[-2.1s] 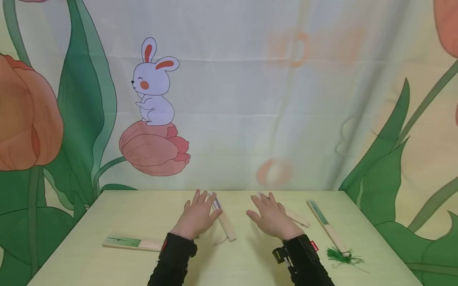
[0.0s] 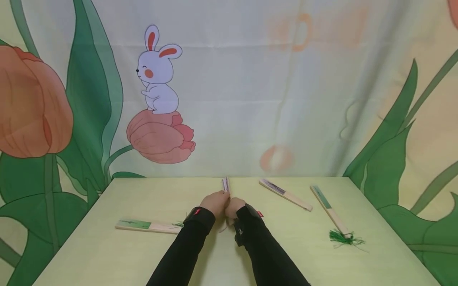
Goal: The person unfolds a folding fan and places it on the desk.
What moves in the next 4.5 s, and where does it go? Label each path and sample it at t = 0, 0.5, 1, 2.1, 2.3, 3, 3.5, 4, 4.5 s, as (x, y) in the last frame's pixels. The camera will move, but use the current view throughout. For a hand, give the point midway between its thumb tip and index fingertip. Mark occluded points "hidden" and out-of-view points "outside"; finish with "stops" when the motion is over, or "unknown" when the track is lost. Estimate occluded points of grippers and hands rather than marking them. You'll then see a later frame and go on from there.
white folding fan with red blossoms: (227, 191) (228, 192) (236, 185) (242, 183) (241, 180) (239, 173) (242, 168) (243, 165) (244, 161)
left hand: (226, 201) (228, 192) (237, 184) (243, 185) (240, 182) (236, 183) (233, 182) (229, 179) (226, 179)

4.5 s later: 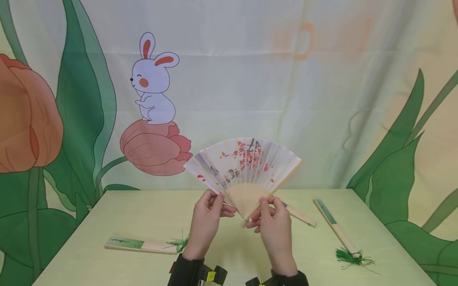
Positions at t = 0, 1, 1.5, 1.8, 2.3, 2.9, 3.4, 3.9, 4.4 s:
white folding fan with red blossoms: (244, 174) (249, 168) (250, 167) (250, 165) (252, 167) (253, 166) (241, 171) (198, 180) (159, 189)
left hand: (225, 193) (224, 188) (223, 188) (224, 188) (223, 189) (225, 191) (199, 186) (152, 189) (116, 198)
right hand: (259, 198) (268, 196) (269, 194) (272, 195) (274, 195) (277, 194) (263, 195) (228, 198) (207, 201)

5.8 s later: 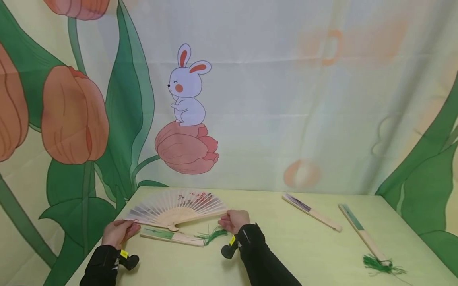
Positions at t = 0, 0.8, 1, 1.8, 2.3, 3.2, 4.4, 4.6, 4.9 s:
green folding fan with tassel: (172, 237) (172, 237) (172, 237) (171, 242) (173, 255) (224, 217) (280, 177) stops
left hand: (134, 217) (149, 216) (158, 225) (166, 238) (170, 251) (222, 209) (275, 186) stops
right hand: (227, 210) (220, 211) (211, 216) (191, 240) (192, 258) (230, 227) (271, 190) stops

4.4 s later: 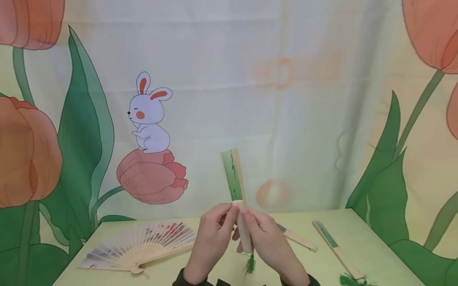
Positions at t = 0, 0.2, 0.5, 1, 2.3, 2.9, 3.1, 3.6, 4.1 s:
green folding fan with tassel: (237, 199) (237, 199) (235, 197) (234, 195) (241, 186) (244, 181) (244, 179) (245, 172) (246, 168)
left hand: (239, 208) (239, 208) (237, 207) (237, 204) (233, 207) (229, 205) (228, 205) (224, 201) (223, 199)
right hand: (234, 213) (235, 213) (235, 214) (236, 210) (253, 200) (260, 194) (263, 193) (270, 190) (275, 191)

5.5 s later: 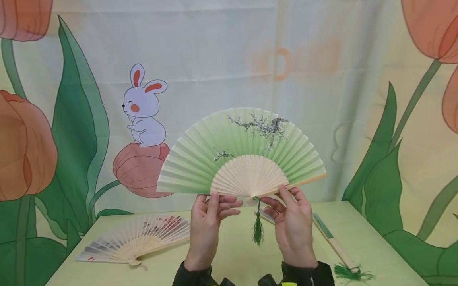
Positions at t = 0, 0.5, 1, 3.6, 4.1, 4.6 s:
green folding fan with tassel: (245, 153) (246, 154) (222, 163) outside stops
left hand: (220, 190) (219, 189) (194, 191) outside (115, 261) (205, 226)

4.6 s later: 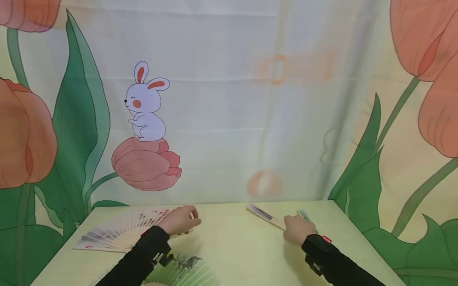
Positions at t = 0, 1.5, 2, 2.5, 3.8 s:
white folding fan with grey ink painting: (274, 221) (274, 220) (270, 221) (250, 217) (228, 200)
left hand: (201, 219) (269, 225) (270, 220) (251, 211) (231, 203)

